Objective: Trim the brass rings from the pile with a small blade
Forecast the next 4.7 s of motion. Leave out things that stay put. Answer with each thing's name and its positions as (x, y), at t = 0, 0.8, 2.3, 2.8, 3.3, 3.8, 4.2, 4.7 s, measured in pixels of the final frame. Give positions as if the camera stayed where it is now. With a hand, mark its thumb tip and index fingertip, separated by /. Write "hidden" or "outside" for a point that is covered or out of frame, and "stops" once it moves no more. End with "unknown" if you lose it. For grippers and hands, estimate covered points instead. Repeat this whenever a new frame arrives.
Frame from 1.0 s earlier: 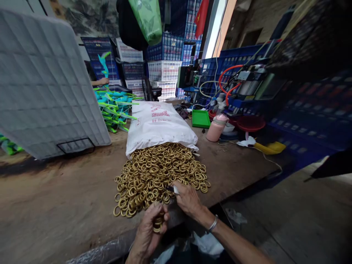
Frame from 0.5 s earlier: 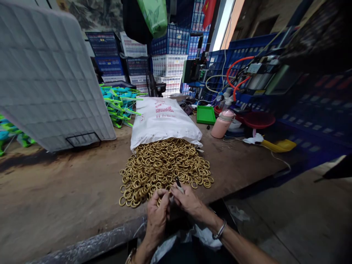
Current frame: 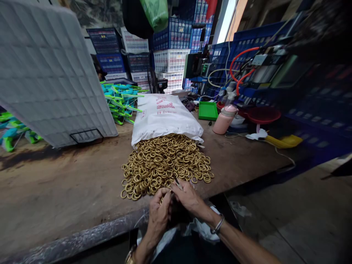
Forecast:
small blade with white handle: (178, 184) (176, 203) (194, 186) (199, 182) (202, 201) (197, 201) (196, 196) (190, 206)
brass ring: (170, 192) (171, 203) hidden hidden hidden hidden hidden hidden
left hand: (170, 191)/(172, 196) (174, 200)/(174, 206) (170, 216)/(169, 217) (183, 235)/(183, 241) (187, 232)/(188, 222) (192, 210)/(193, 217) (190, 204)/(192, 213) (189, 202)/(190, 209)
right hand: (172, 184)/(175, 192) (183, 207)/(176, 205) (201, 188)/(196, 185) (199, 185)/(197, 185) (196, 205)/(197, 212) (192, 202)/(193, 208) (191, 196)/(191, 203) (197, 212)/(190, 210)

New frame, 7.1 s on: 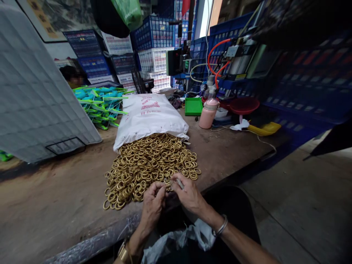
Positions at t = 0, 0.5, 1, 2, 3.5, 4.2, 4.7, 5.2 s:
small blade with white handle: (179, 183) (176, 185) (173, 183) (164, 189) (163, 185) (163, 184) (163, 194) (167, 186)
brass ring: (168, 188) (166, 185) (166, 186) (156, 191) hidden hidden hidden hidden
brass ring: hidden hidden hidden hidden (154, 193) (155, 198) (154, 195) (158, 209)
left hand: (165, 186)/(166, 187) (167, 187)/(167, 191) (167, 187)/(167, 193) (161, 187)/(160, 193) (152, 194)/(153, 198) (153, 195)/(154, 201) (151, 194)/(152, 198) (154, 202)/(154, 210)
right hand: (171, 181)/(171, 182) (169, 182)/(168, 187) (166, 180)/(169, 189) (171, 190)/(167, 186) (156, 186)/(158, 193) (156, 184)/(159, 193) (165, 197)/(161, 199) (173, 192)/(167, 189)

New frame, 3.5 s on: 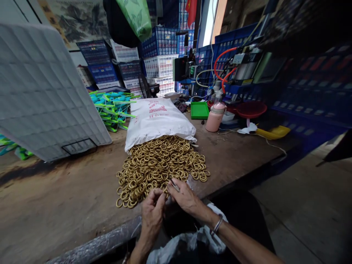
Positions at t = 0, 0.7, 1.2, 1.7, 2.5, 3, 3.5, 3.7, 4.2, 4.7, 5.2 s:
small blade with white handle: (174, 185) (175, 184) (174, 194) (177, 187) (169, 176) (177, 182) (179, 181) (179, 183) (173, 193) (185, 179) (175, 188)
brass ring: (166, 192) (168, 197) (167, 194) (171, 207) hidden hidden hidden hidden hidden hidden hidden
brass ring: hidden hidden hidden hidden hidden (173, 189) (172, 189) (172, 191) (167, 194) (171, 197) hidden
left hand: (165, 193)/(165, 198) (166, 194)/(167, 200) (164, 192)/(165, 197) (168, 200)/(167, 208) (160, 196)/(162, 202) (166, 185)/(167, 185) (171, 190)/(172, 195) (171, 190)/(172, 197) (170, 190)/(170, 197) (169, 195)/(171, 201) (160, 193)/(165, 196)
right hand: (168, 185)/(170, 192) (168, 184)/(171, 193) (177, 198)/(172, 199) (183, 192)/(178, 190) (175, 178)/(173, 176) (178, 185)/(173, 183) (171, 181)/(176, 189) (171, 182)/(177, 190) (182, 196)/(175, 195) (191, 185)/(185, 183) (178, 190)/(177, 186)

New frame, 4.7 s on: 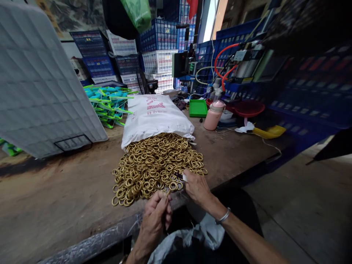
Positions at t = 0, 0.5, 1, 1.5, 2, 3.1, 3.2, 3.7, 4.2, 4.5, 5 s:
small blade with white handle: (182, 177) (172, 186) (180, 180) (180, 182) (178, 182) (171, 192) (173, 191) (172, 194) (181, 185) (175, 187) (174, 185)
handful of brass rings: hidden (156, 211) hidden hidden hidden hidden hidden hidden hidden (158, 224) (160, 215)
brass ring: hidden hidden (173, 186) (170, 189) (170, 191) (164, 191) (166, 193) (166, 195) (172, 207) hidden hidden
left hand: (166, 194)/(168, 199) (157, 192)/(162, 195) (167, 191)/(167, 188) (171, 189)/(171, 194) (169, 191)/(170, 198) (167, 191)/(167, 199) (167, 193)/(166, 202) (168, 193)/(167, 201) (169, 206)/(170, 214) (160, 203)/(164, 208) (164, 198)/(164, 200)
right hand: (188, 183)/(182, 181) (175, 188)/(174, 184) (177, 181)/(176, 183) (171, 185)/(173, 189) (170, 186)/(172, 190) (179, 197)/(172, 194) (180, 197)/(173, 195) (180, 198)/(173, 196) (187, 192)/(181, 189) (178, 191)/(175, 185) (177, 188)/(174, 186)

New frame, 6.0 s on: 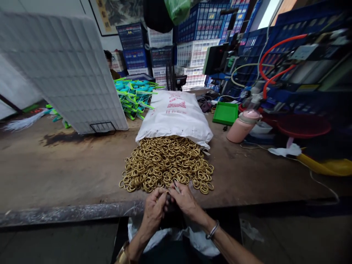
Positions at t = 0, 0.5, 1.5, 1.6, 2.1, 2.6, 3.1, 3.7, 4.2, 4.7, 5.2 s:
small blade with white handle: (177, 188) (171, 191) (154, 203) (156, 198) (162, 194) (160, 193) (161, 195) (163, 195) (167, 194) (165, 198) (171, 197)
handful of brass rings: hidden hidden hidden hidden (133, 227) (140, 219) (143, 221) (146, 222) hidden hidden hidden
brass ring: (168, 191) (162, 198) (143, 207) (145, 205) hidden hidden hidden hidden hidden hidden hidden
left hand: (168, 192)/(169, 197) (161, 198)/(162, 207) (144, 204)/(145, 208) (142, 206)/(144, 212) (139, 209)/(141, 211) (142, 205)/(144, 206) (149, 205)/(150, 204) (152, 204)/(152, 206) (157, 203)/(159, 202) (160, 206)/(161, 205) (159, 203)/(159, 209)
right hand: (170, 188)/(171, 194) (165, 194)/(165, 200) (163, 208)/(156, 202) (168, 203)/(161, 198) (165, 198)/(162, 192) (165, 196)/(163, 191) (169, 197)/(165, 193) (166, 200)/(164, 197) (167, 196)/(165, 197) (160, 197)/(163, 203) (166, 195)/(164, 203)

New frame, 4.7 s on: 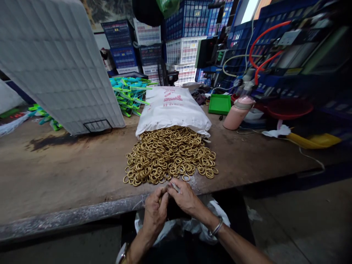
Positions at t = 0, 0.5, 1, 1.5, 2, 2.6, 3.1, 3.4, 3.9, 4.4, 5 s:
small blade with white handle: (174, 187) (180, 185) (173, 192) (172, 186) (162, 179) (173, 187) (177, 182) (176, 185) (170, 193) (171, 194) (186, 178)
handful of brass rings: hidden hidden hidden (163, 226) (155, 216) hidden hidden hidden hidden hidden (160, 230)
brass ring: (167, 188) (170, 191) (167, 194) (167, 201) hidden hidden hidden hidden hidden hidden hidden
brass ring: hidden hidden hidden hidden hidden (166, 186) (166, 186) (167, 189) (164, 194) (165, 193) hidden
left hand: (170, 194)/(171, 193) (170, 191)/(170, 198) (169, 191)/(169, 198) (166, 201)/(167, 209) (157, 198)/(160, 199) (162, 184)/(164, 184) (165, 186)/(166, 190) (167, 190)/(168, 196) (166, 190)/(166, 197) (166, 193)/(165, 199) (167, 210)/(166, 214)
right hand: (169, 186)/(173, 192) (175, 184)/(174, 192) (180, 198)/(174, 196) (181, 193)/(174, 188) (171, 181)/(167, 180) (172, 189)/(168, 191) (168, 182)/(171, 189) (169, 184)/(170, 191) (177, 197)/(171, 198) (177, 200)/(169, 197) (190, 181)/(188, 179)

